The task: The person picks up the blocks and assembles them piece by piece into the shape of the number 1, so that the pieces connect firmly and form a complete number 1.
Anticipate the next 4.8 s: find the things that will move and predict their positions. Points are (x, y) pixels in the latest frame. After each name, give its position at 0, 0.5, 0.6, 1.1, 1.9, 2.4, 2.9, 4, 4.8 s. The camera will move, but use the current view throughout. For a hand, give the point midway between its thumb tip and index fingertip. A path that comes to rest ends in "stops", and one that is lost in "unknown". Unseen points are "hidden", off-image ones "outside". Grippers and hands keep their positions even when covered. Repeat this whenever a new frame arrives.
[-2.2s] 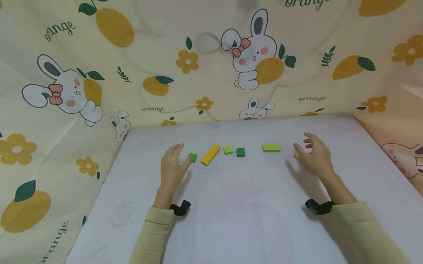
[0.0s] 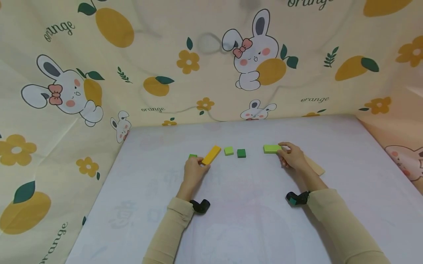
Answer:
long yellow block: (211, 155) (211, 156) (211, 156) (212, 157) (220, 164) (225, 171) (230, 179) (239, 199) (241, 207)
left hand: (211, 163) (208, 162) (208, 162) (208, 164) (215, 171) (219, 177) (223, 184) (231, 200) (233, 208)

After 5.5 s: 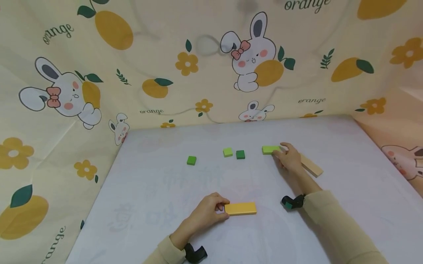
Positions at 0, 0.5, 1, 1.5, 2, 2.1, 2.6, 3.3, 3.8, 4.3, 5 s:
light green rectangular block: (271, 150) (271, 149) (270, 148) (270, 149) (267, 152) (266, 152) (263, 156) (257, 165) (254, 174) (251, 181) (242, 190)
right hand: (281, 147) (276, 148) (275, 149) (276, 150) (273, 153) (272, 153) (269, 157) (263, 167) (259, 175) (256, 182) (247, 191)

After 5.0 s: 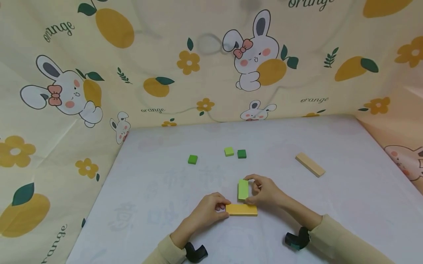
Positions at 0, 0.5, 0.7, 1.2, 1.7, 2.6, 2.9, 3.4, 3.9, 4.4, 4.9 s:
right hand: (248, 191) (246, 194) (245, 194) (246, 192) (261, 184) (297, 168) (306, 164) (318, 162) (314, 165) stops

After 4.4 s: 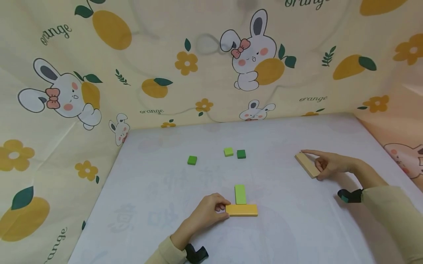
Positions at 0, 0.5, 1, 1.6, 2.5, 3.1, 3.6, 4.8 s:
long natural wood block: (307, 164) (308, 164) (306, 165) (297, 167) (285, 168) (274, 170) (267, 169) (252, 170)
right hand: (312, 165) (313, 165) (313, 165) (303, 167) (291, 169) (280, 170) (273, 170) (257, 169)

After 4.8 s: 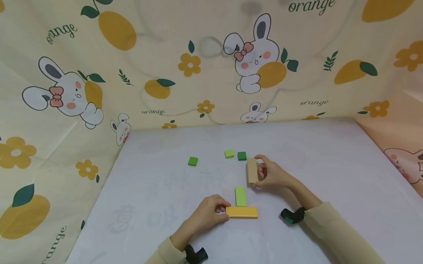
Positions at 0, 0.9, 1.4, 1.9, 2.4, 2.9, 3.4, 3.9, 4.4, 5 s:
long natural wood block: (252, 172) (241, 172) (240, 173) stops
right hand: (258, 171) (247, 171) (245, 173) (243, 174) (244, 173) (245, 170) (248, 158) (249, 156) (248, 157) (244, 156)

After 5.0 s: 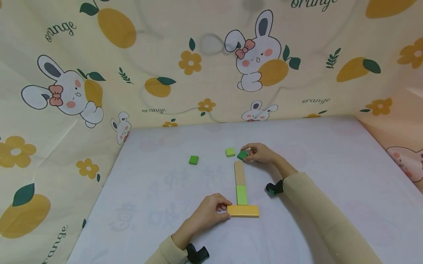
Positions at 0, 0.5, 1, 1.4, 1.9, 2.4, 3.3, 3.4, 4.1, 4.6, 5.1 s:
right hand: (245, 155) (246, 156) (247, 156) (245, 154) (238, 150) (235, 151) (235, 155) stops

